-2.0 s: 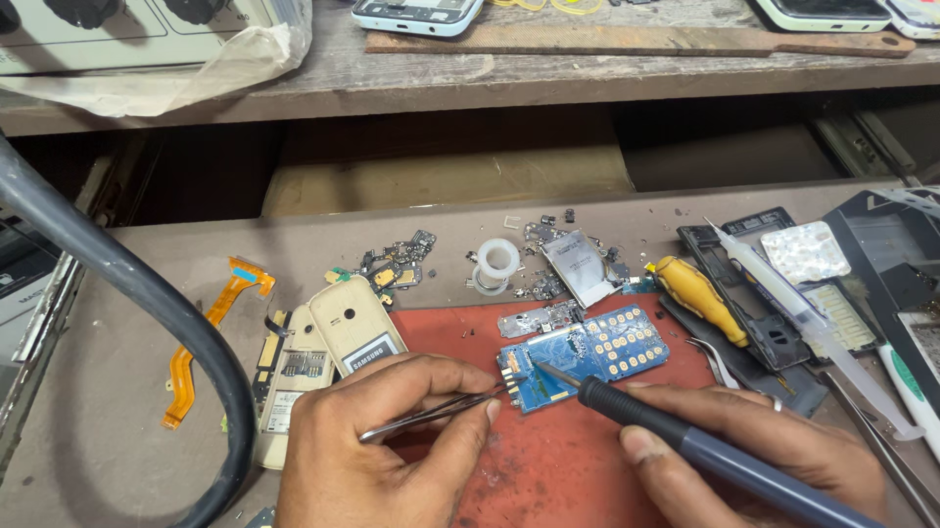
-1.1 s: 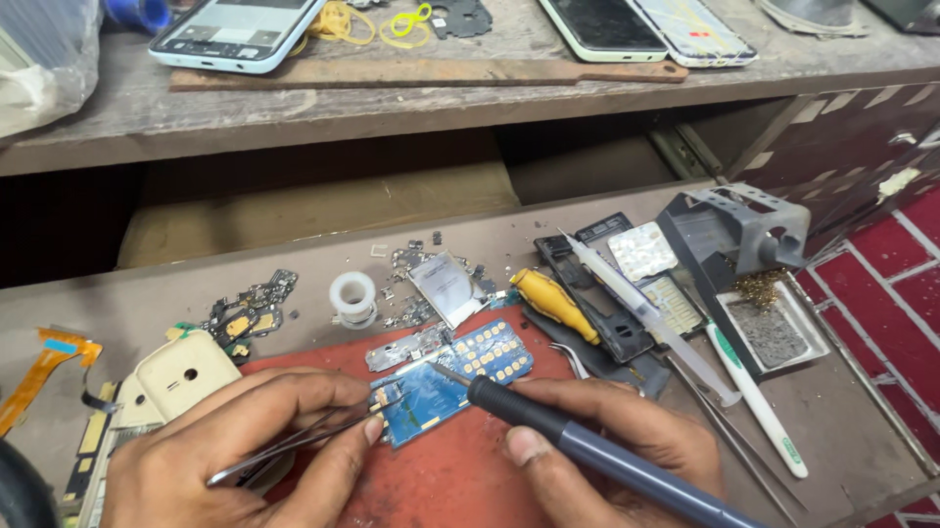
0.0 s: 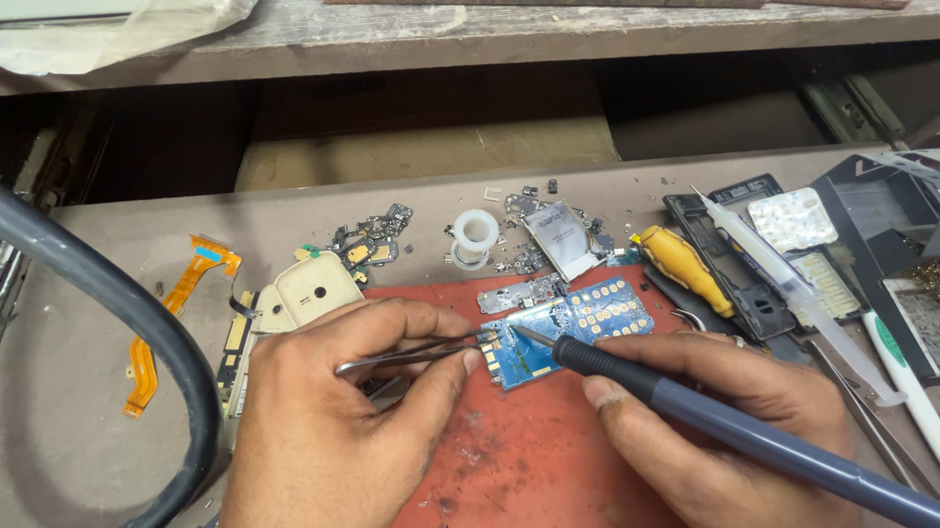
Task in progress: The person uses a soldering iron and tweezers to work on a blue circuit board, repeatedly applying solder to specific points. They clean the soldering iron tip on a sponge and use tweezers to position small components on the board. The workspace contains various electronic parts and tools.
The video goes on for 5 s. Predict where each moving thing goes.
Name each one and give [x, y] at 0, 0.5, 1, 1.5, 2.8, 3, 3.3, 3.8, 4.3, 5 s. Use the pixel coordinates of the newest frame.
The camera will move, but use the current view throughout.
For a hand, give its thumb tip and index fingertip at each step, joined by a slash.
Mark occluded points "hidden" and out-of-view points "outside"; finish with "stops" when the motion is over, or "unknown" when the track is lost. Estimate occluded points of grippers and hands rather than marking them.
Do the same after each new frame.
blue and black soldering iron: [690, 406] [692, 409] [769, 386] [877, 396] [831, 407] [773, 448] [748, 469] [738, 476] [734, 479] [743, 476]
dark metal tweezers: [411, 353] [412, 363] [421, 362] [591, 350] [530, 242] [509, 279] [520, 308] [517, 307] [525, 312] [514, 310]
blue circuit board: [566, 331] [566, 331] [568, 333] [578, 315] [567, 334] stops
left hand: [456, 361]/[459, 328] [456, 364]/[456, 339] [472, 365]/[491, 340] [566, 368]/[553, 318] [525, 288]/[516, 252] [523, 316]/[541, 294] [531, 338]/[539, 317] [528, 334]/[539, 312] [536, 339]/[530, 325] [525, 337]/[531, 317]
right hand: [606, 396]/[615, 354] [612, 403]/[614, 361] [693, 368]/[692, 321] [790, 368]/[786, 321] [751, 385]/[757, 336] [697, 426]/[689, 366] [660, 444]/[665, 394] [649, 447]/[659, 402] [649, 447]/[665, 409] [658, 447]/[670, 409]

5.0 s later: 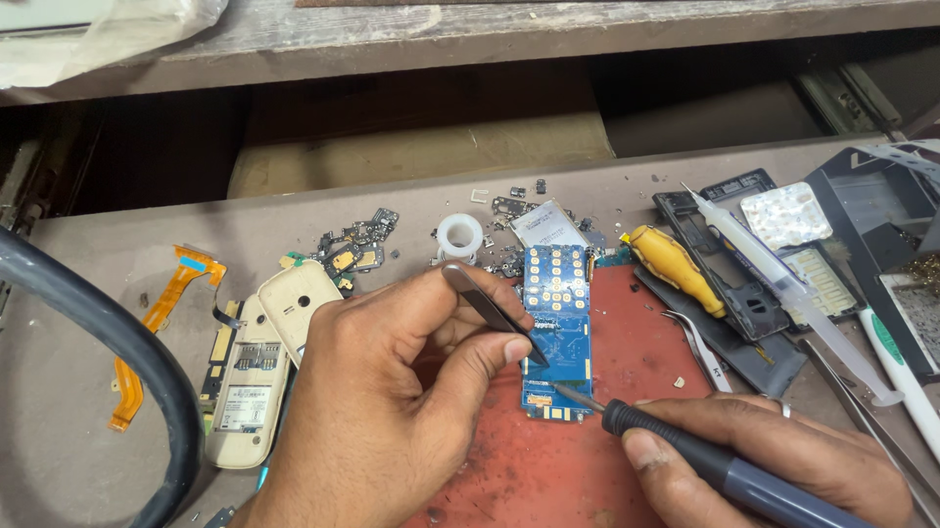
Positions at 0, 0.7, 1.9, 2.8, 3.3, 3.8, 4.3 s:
blue and black soldering iron: [737, 480] [736, 480] [805, 480] outside outside outside outside
dark metal tweezers: [496, 315] [497, 317] [513, 327] outside outside outside outside
left hand: [508, 343]/[514, 323] [507, 344]/[509, 329] [521, 358]/[523, 335] outside outside outside outside
right hand: [650, 450]/[663, 411] [649, 451]/[663, 413] [725, 451]/[729, 410] outside outside outside outside

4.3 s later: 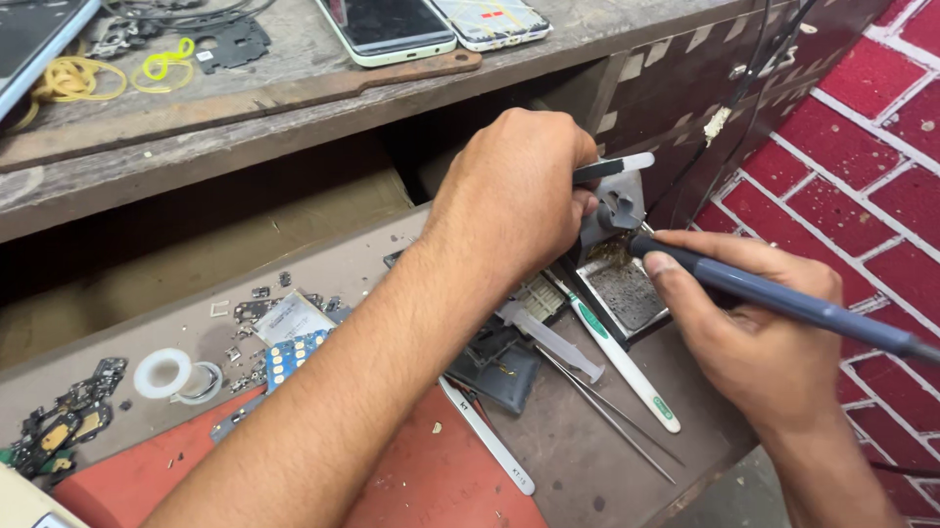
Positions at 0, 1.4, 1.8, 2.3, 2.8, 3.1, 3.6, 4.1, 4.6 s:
blue and black soldering iron: [764, 292] [768, 306] [756, 303] [792, 330] [672, 368] [586, 476] [504, 507] [520, 511] [517, 514]
dark metal tweezers: [585, 173] [587, 176] [586, 180] [579, 156] [148, 331] [83, 449] [196, 449] [197, 463] [187, 472]
left hand: [586, 202]/[589, 164] [589, 205]/[590, 171] [584, 207]/[591, 169] [596, 166]/[592, 144] [186, 371]/[206, 333] [133, 476]/[125, 420] [233, 485]/[213, 488] [227, 490]/[217, 484] [222, 496]/[205, 495]
right hand: [658, 258]/[660, 231] [660, 280]/[656, 255] [665, 266]/[668, 239] [806, 312]/[737, 288] [680, 342]/[612, 334] [511, 456]/[510, 408] [433, 508]/[442, 458] [450, 511]/[462, 462] [445, 512]/[458, 466]

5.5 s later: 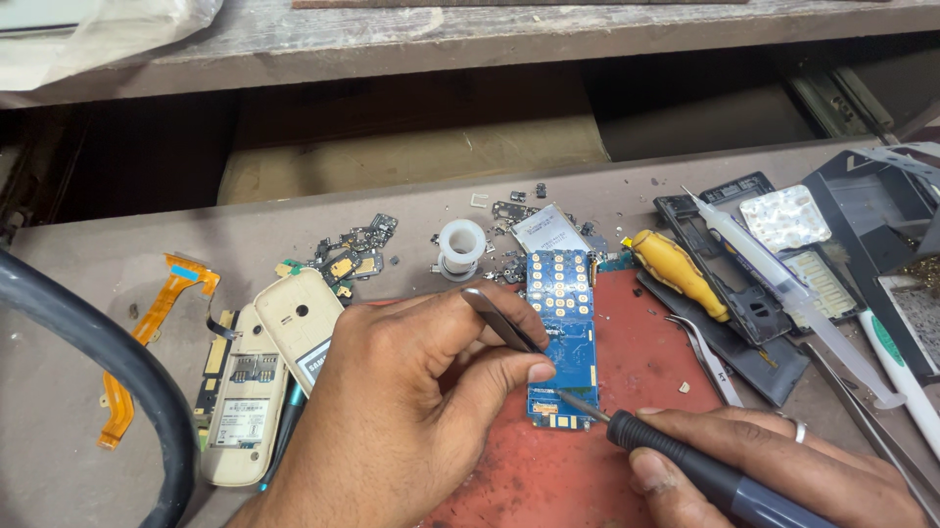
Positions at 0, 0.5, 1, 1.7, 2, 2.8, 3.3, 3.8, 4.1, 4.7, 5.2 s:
blue and black soldering iron: [743, 497] [748, 493] [739, 494] [741, 495] [737, 493] [739, 495] [735, 491] [731, 492] stops
right hand: [656, 467]/[667, 425] [659, 464]/[669, 420] [645, 458]/[662, 419] [647, 461]/[662, 420] [649, 464]/[662, 420] [648, 463]/[659, 425] [651, 464]/[660, 423] [636, 460]/[649, 418] stops

